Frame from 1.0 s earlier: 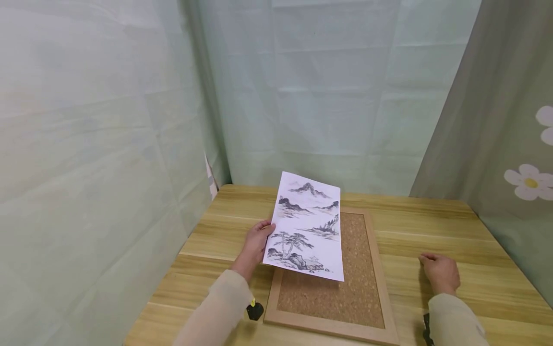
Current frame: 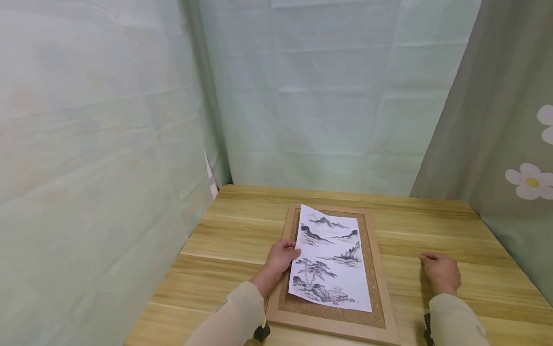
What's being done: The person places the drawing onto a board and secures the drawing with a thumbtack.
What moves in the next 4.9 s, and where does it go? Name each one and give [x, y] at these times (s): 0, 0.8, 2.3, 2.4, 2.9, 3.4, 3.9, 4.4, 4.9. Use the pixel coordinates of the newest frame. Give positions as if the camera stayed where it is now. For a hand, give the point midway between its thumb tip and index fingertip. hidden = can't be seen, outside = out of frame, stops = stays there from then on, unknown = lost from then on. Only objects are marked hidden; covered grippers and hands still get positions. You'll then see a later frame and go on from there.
small green thumbtack: hidden hidden hidden hidden [403, 236] [391, 229] [375, 221] [357, 215] [340, 214]
right hand: [415, 257] [410, 252] [408, 246] [407, 245] [397, 237] [383, 230] [367, 220] [349, 216] [331, 215]

